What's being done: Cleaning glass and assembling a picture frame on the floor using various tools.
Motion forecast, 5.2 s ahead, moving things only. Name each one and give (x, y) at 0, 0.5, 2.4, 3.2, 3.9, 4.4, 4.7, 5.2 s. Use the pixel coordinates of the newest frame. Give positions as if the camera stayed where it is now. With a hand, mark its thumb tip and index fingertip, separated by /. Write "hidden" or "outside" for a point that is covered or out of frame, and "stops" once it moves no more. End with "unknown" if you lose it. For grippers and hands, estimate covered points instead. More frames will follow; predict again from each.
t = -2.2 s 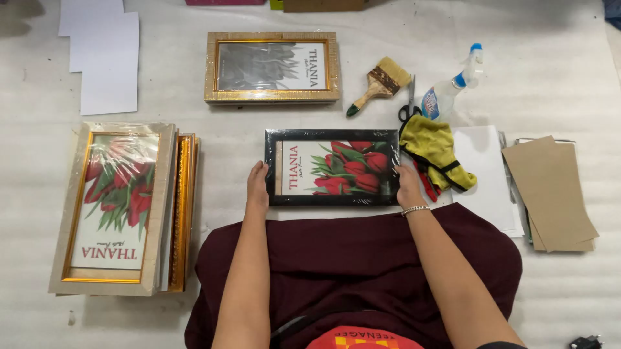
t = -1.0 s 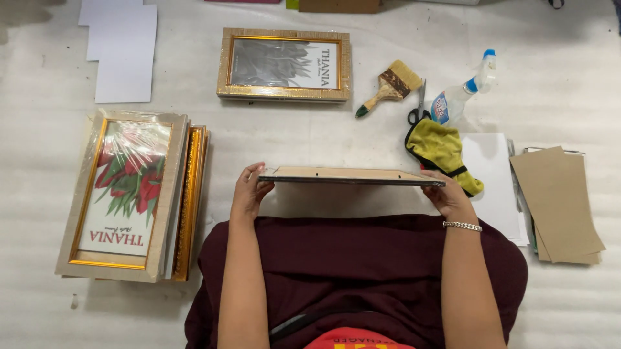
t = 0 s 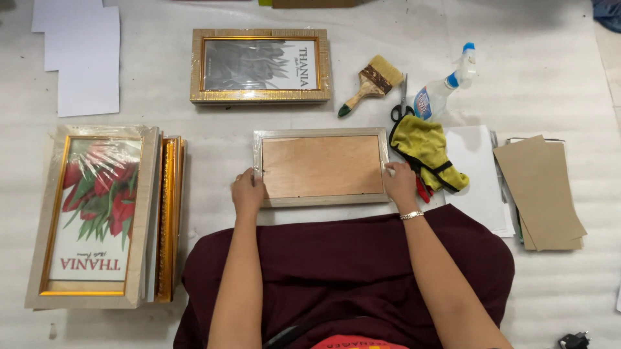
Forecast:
wide paintbrush: (372, 83) (372, 83) (386, 190) (386, 145) (367, 115) (319, 143) (295, 169) (302, 133)
left hand: (260, 179)/(253, 172) (266, 175)/(241, 169) stops
right hand: (385, 175)/(386, 167) (357, 118)/(345, 100) (376, 188)/(364, 182) (373, 147)/(370, 138) (348, 126)/(348, 112) (307, 150)/(302, 139) (288, 172)/(280, 163) (285, 134)/(288, 129)

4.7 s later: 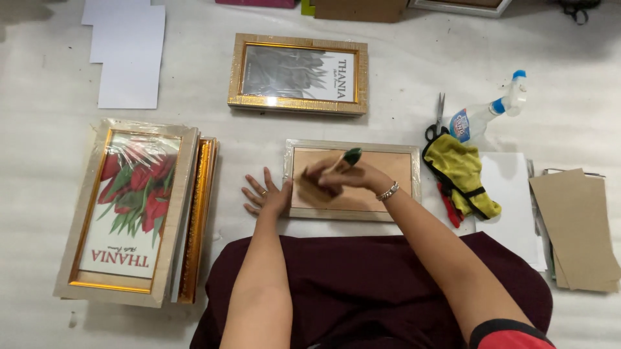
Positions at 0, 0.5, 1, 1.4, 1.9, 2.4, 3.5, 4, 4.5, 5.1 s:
wide paintbrush: (326, 177) (336, 142) (330, 129) (317, 188) (318, 174) (304, 129) (425, 170) (415, 209) (307, 199) (313, 166)
left hand: (289, 179)/(264, 169) (281, 175)/(264, 171) (276, 176)/(263, 171) (276, 175)/(264, 171) (277, 173)/(265, 170) (279, 172)/(265, 170) (280, 173)/(265, 169) (279, 172)/(264, 169) (273, 171)/(266, 167) (279, 169)/(267, 166)
right hand: (321, 181)/(312, 170) (321, 142)/(322, 137) (308, 132)/(311, 120) (308, 185)/(305, 177) (305, 169)/(307, 162) (295, 134)/(294, 117) (413, 168)/(420, 165) (407, 218)/(401, 205) (301, 205)/(296, 193) (301, 159)/(303, 150)

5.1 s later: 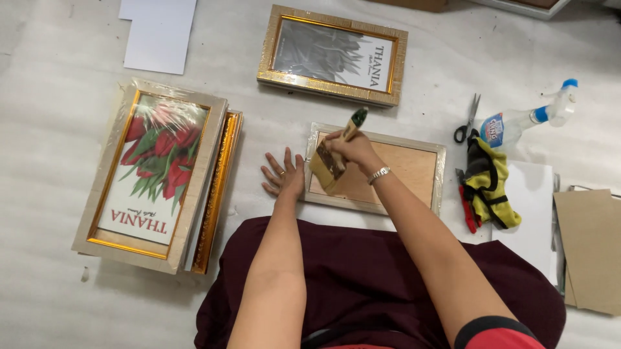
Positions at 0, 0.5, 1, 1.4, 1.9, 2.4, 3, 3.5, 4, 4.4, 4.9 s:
wide paintbrush: (335, 155) (331, 136) (463, 156) (318, 143) (438, 179) (357, 186) (375, 197) (445, 194) (323, 152) (416, 164) (404, 148)
right hand: (324, 147)/(327, 138) (328, 129)/(332, 121) (460, 151)/(464, 141) (312, 143)/(311, 133) (429, 173)/(436, 166) (350, 183)/(349, 173) (369, 194)/(369, 185) (437, 190)/(438, 183) (316, 150)/(316, 142) (410, 157)/(415, 148) (404, 159)/(402, 137)

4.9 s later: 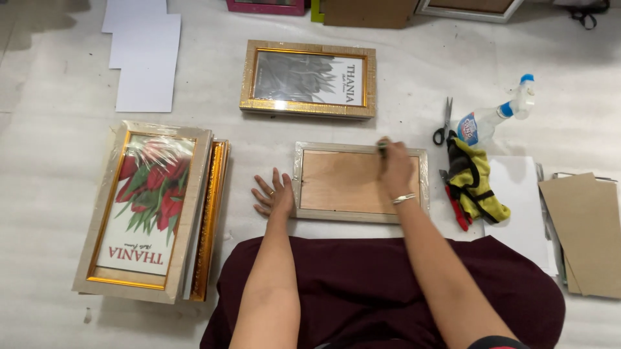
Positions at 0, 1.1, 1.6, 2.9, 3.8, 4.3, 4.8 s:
wide paintbrush: (382, 155) (447, 152) (317, 180) (387, 175) (423, 165) (447, 131) (433, 136)
right hand: (384, 165)/(379, 145) (426, 146)/(440, 141) (311, 177)/(312, 166) (383, 176)/(382, 165) (422, 167)/(423, 159) (431, 134)/(441, 125) (443, 135)/(443, 123)

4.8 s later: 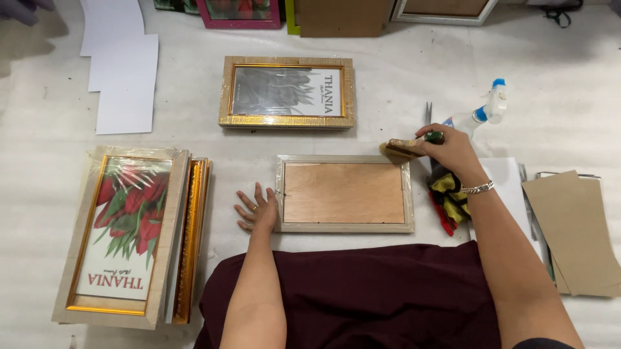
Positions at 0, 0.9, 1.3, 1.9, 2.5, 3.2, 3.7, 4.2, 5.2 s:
wide paintbrush: (408, 146) (397, 112) stops
yellow-green cloth with black trim: (448, 190) (448, 190) (457, 178) (463, 195) stops
red utility knife: (441, 214) (441, 214) (441, 214) (432, 188) (433, 204) (414, 216) (416, 216) (402, 228) (403, 216)
left hand: (269, 188)/(256, 185) (273, 189)/(257, 186) (275, 187)/(257, 184) (273, 186)/(256, 183) (287, 197)/(270, 191) (310, 212)/(300, 203) (300, 216)/(288, 204) (320, 229)/(319, 215) (320, 232)/(318, 223)
right hand: (419, 144)/(419, 132) (411, 143)/(408, 136) (450, 180)/(458, 161) (427, 199)/(438, 189) (418, 187)/(429, 183) (405, 203)/(408, 197) (411, 200)/(411, 195) (396, 220)/(390, 209) (397, 218)/(397, 210)

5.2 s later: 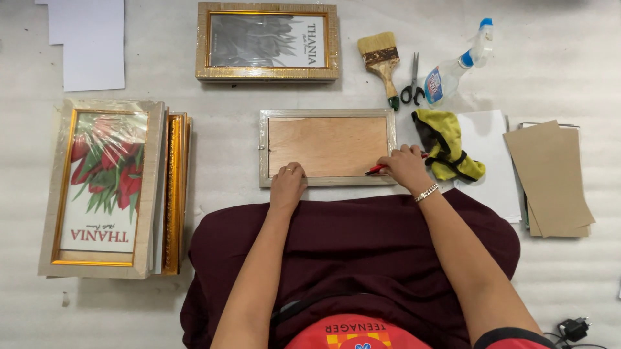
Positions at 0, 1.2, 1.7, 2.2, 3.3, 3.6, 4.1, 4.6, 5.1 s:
red utility knife: (386, 167) (325, 173) (329, 181) (300, 176) (270, 167) (311, 167) (415, 169) (398, 161) (394, 164)
left hand: (304, 187)/(302, 178) (306, 184)/(304, 174) (301, 180)/(302, 175) (274, 170)/(269, 156) (280, 168)/(269, 157) (282, 170)/(265, 153) (294, 171)/(265, 152) (298, 174)/(266, 150) (298, 175)/(268, 150)
right hand: (381, 172)/(382, 164) (322, 177)/(321, 169) (311, 180)/(312, 179) (290, 170)/(292, 165) (256, 150)/(266, 151) (301, 154)/(300, 161) (411, 169)/(419, 153) (393, 169)/(402, 154) (394, 175)/(401, 159)

